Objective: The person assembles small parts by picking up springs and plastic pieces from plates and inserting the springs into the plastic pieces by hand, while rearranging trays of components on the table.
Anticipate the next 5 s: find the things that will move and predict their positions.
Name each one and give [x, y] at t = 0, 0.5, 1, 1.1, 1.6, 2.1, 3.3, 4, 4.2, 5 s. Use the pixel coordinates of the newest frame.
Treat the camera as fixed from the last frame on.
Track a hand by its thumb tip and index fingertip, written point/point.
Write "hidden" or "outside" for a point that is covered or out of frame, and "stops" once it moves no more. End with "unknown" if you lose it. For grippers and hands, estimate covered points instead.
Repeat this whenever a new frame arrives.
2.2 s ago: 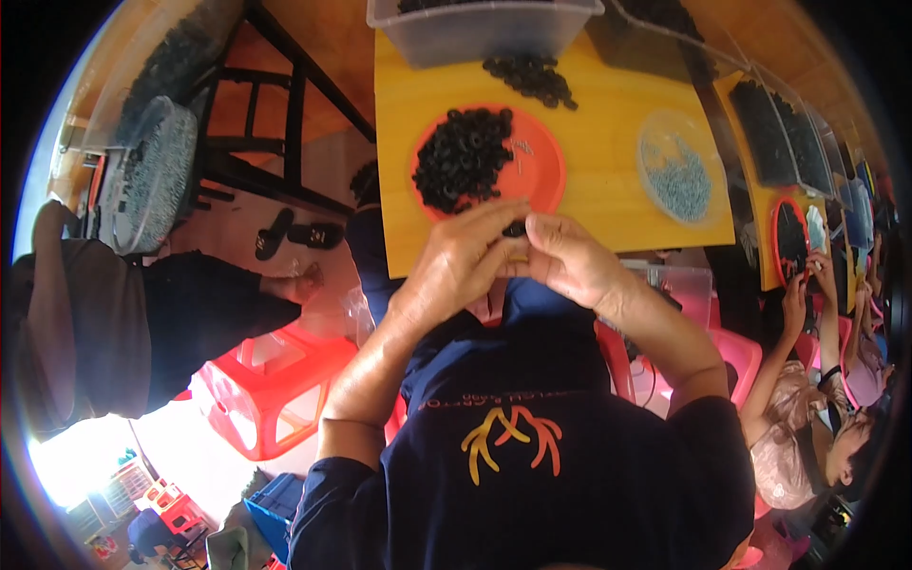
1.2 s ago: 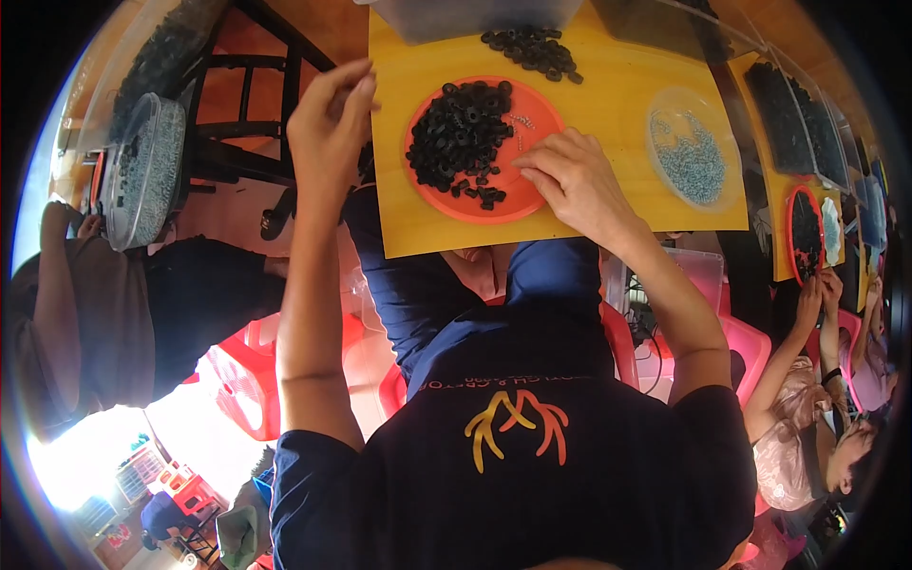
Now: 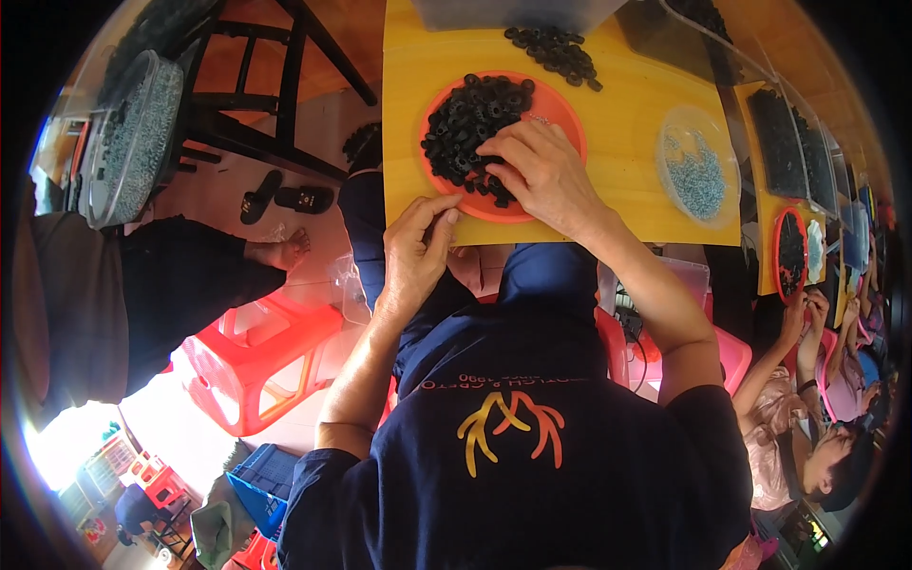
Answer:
small black plastic piece: hidden hidden hidden hidden hidden hidden [468, 200] [483, 200] [482, 197] [443, 186]
left hand: [451, 213]/[457, 199] [451, 210]/[457, 195] [475, 193]/[479, 176] [474, 197]/[478, 183] [447, 202]/[450, 191] [449, 200]/[452, 190] [467, 212]/[462, 198] [479, 213]/[475, 198] [480, 209]/[477, 193] [443, 198]/[442, 183]
right hand: [496, 168]/[487, 149] [486, 162]/[480, 143] [496, 175]/[486, 159] [500, 182]/[492, 165] [489, 176]/[471, 160] [483, 174]/[473, 156] [559, 153]/[551, 141] [550, 159]/[548, 148] [534, 171]/[528, 160] [550, 181]/[537, 175]

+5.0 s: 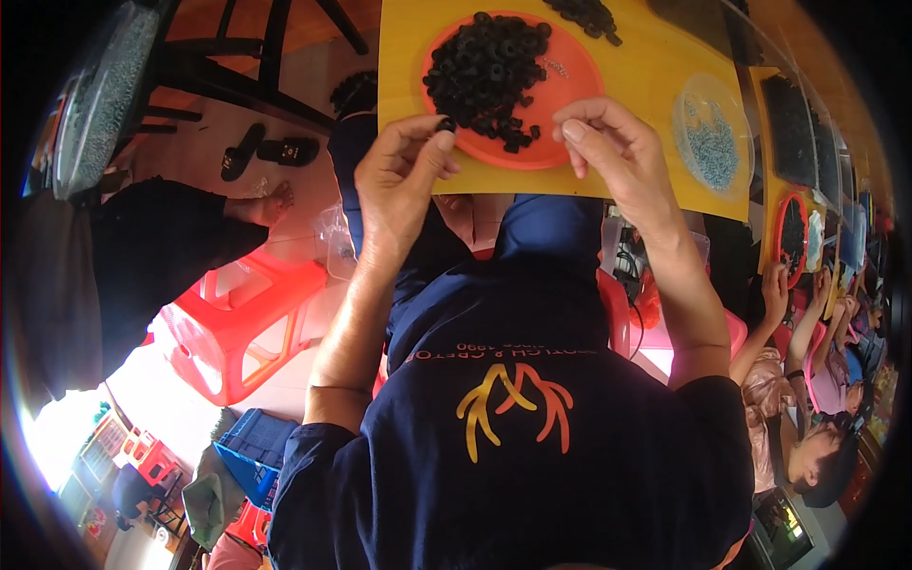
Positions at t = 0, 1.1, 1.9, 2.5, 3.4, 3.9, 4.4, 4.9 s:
small black plastic piece: [446, 125] [336, 172] [313, 152] [311, 123] [310, 112] [329, 109] [312, 98] [316, 110]
left hand: [446, 138]/[444, 122] [337, 178]/[329, 168] [310, 159]/[311, 152] [313, 122]/[309, 119] [311, 113]/[321, 112] [325, 108]/[341, 108] [312, 98]/[322, 99] [319, 104]/[323, 103]
right hand: [571, 126]/[555, 119] [541, 252]/[535, 252] [621, 253]/[611, 249] [604, 274]/[586, 269] [618, 310]/[597, 307] [577, 292]/[577, 293] [562, 272]/[548, 274] [491, 256]/[489, 261]

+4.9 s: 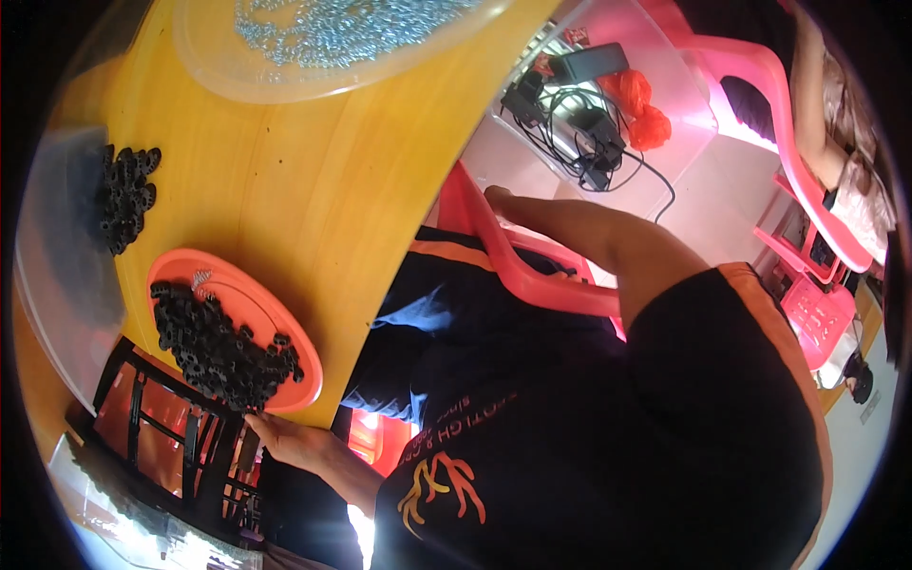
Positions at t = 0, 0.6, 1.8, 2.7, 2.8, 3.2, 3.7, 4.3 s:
small black plastic piece: [249, 412] hidden hidden hidden hidden [254, 404] [268, 397] [283, 458]
left hand: [245, 416]/[245, 395] [253, 429]/[249, 406] [254, 436]/[248, 414] [250, 428]/[245, 405] [248, 423]/[244, 401] [252, 413]/[249, 387] [267, 406]/[263, 380] [286, 462]/[278, 450]
right hand: [476, 211]/[481, 213] [483, 188]/[483, 191] [486, 181]/[485, 179] [476, 192]/[478, 193] [479, 190]/[479, 192] [522, 219]/[521, 221] [575, 208]/[567, 212] [533, 161]/[523, 156]

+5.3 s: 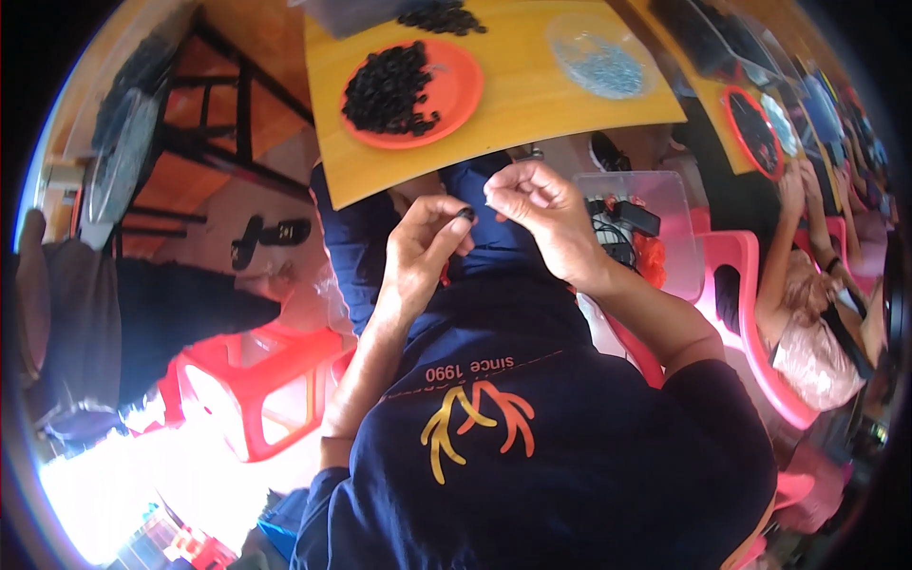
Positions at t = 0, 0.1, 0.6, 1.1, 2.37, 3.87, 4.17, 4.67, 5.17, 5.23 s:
small black plastic piece: [466, 214] [468, 208] [478, 207] [451, 192] [423, 174] [456, 220] [453, 218] [449, 205] stops
small metal spring: [489, 202] [485, 196] [482, 205] hidden [425, 169] hidden hidden [450, 204] stops
left hand: [463, 222]/[463, 210] [463, 213]/[463, 202] [478, 213]/[476, 204] [451, 198]/[454, 190] [416, 182]/[422, 175] [457, 222]/[460, 215] [451, 219]/[453, 215] [440, 207]/[444, 198] [446, 215]/[449, 191] [451, 217]/[452, 189]
right hand: [497, 195]/[494, 185] [494, 191]/[491, 178] [489, 202]/[489, 190] [462, 201]/[450, 188] [427, 155]/[420, 154] [461, 218]/[484, 215] [459, 212]/[474, 217] [449, 198]/[448, 211] [465, 179]/[436, 206] [465, 179]/[435, 205]

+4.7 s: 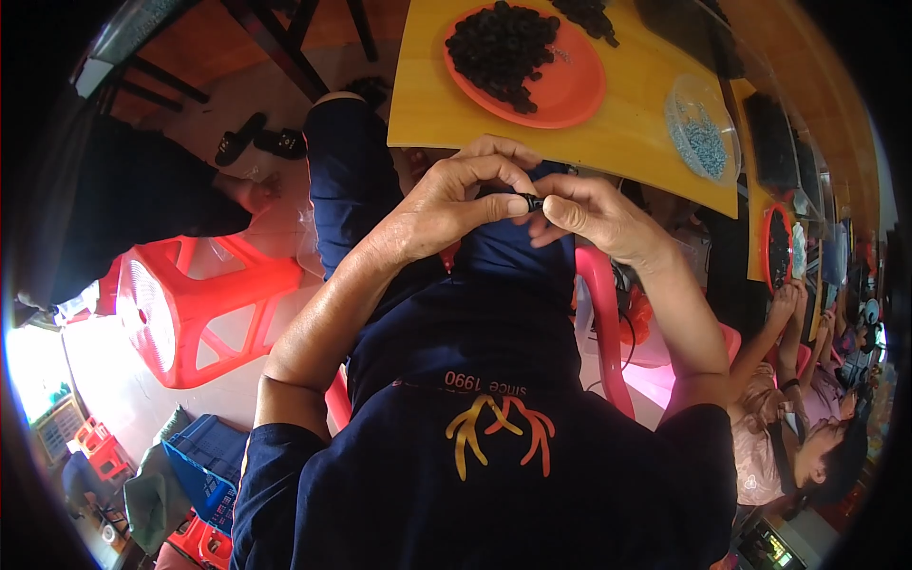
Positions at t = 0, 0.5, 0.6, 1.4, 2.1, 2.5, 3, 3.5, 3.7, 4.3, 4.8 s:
small black plastic piece: [532, 204] [534, 200] [536, 200] [531, 213] [528, 211] [527, 228] [522, 221] [530, 209] [532, 203] [535, 137] hidden
small metal spring: [533, 204] [533, 200] [535, 200] [534, 213] [525, 207] [526, 227] [527, 217] [528, 207] [535, 204] hidden hidden
left hand: [522, 201]/[529, 193] [533, 216]/[544, 191] [537, 221]/[548, 192] [532, 226]/[549, 207] [527, 218]/[527, 205] [522, 231]/[530, 223] [519, 226]/[523, 220] [526, 228]/[543, 194] [519, 220]/[546, 183] [512, 191]/[508, 111] [454, 163]/[457, 114]
right hand: [544, 200]/[520, 207] [570, 190]/[521, 199] [571, 190]/[522, 199] [565, 203]/[520, 222] [545, 213]/[542, 203] [539, 232]/[552, 237] [528, 228]/[553, 234] [553, 208]/[500, 204] [561, 202]/[504, 198] [542, 136]/[519, 130] outside

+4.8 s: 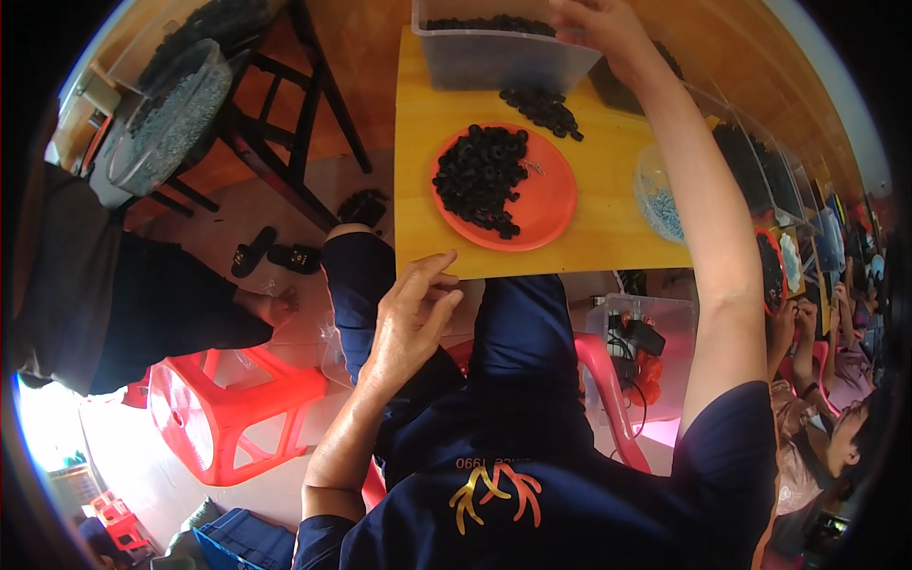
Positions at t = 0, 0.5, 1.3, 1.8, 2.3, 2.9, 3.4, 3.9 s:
small black plastic piece: hidden hidden hidden hidden [518, 202] [519, 199] [516, 232] [502, 261]
left hand: [456, 296]/[452, 252] [449, 292]/[456, 259] [454, 283]/[460, 254] [456, 282]/[462, 256] [453, 281]/[459, 257] [458, 277]/[464, 253] [506, 251]/[501, 222] [501, 270]/[496, 253]
right hand: [556, 2]/[555, 3] [576, 136]/[581, 135] [533, 181]/[526, 167] [528, 190]/[527, 172] [535, 204]/[531, 190] [534, 204]/[529, 191] [528, 240]/[512, 238] [532, 241]/[531, 234]

